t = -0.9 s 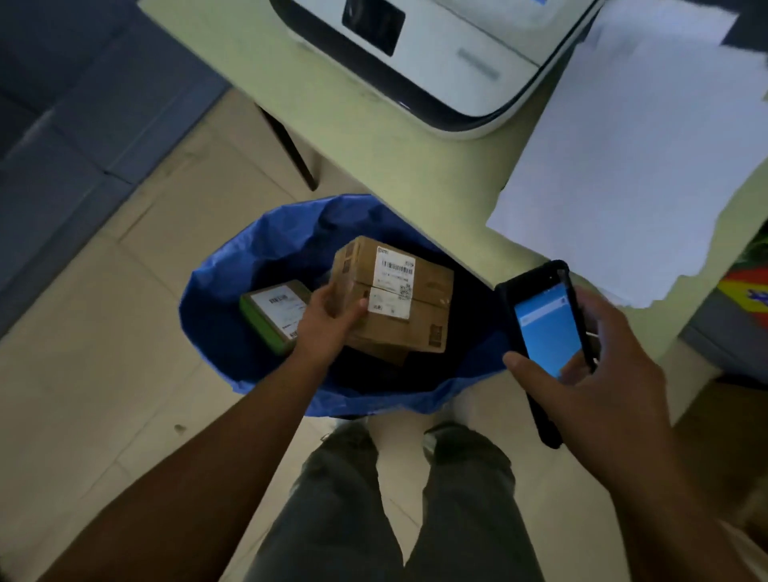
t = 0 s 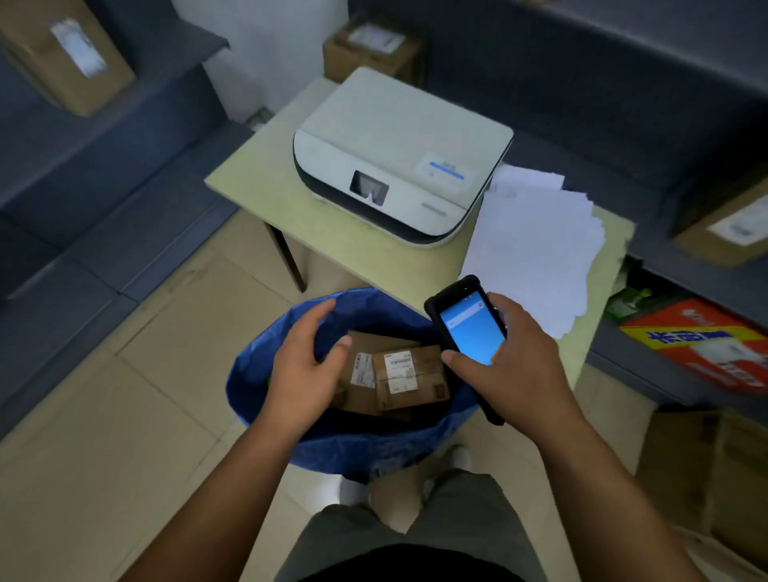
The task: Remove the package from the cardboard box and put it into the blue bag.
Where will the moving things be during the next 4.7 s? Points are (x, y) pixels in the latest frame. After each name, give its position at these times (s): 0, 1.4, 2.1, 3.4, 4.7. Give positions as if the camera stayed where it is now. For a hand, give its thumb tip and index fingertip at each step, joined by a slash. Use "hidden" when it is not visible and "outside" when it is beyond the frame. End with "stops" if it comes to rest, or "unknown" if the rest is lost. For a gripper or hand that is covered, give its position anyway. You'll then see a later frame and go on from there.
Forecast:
black handheld scanner with blue screen: (474, 334) hidden hidden outside outside
left hand: (344, 335)/(331, 299) outside outside outside outside

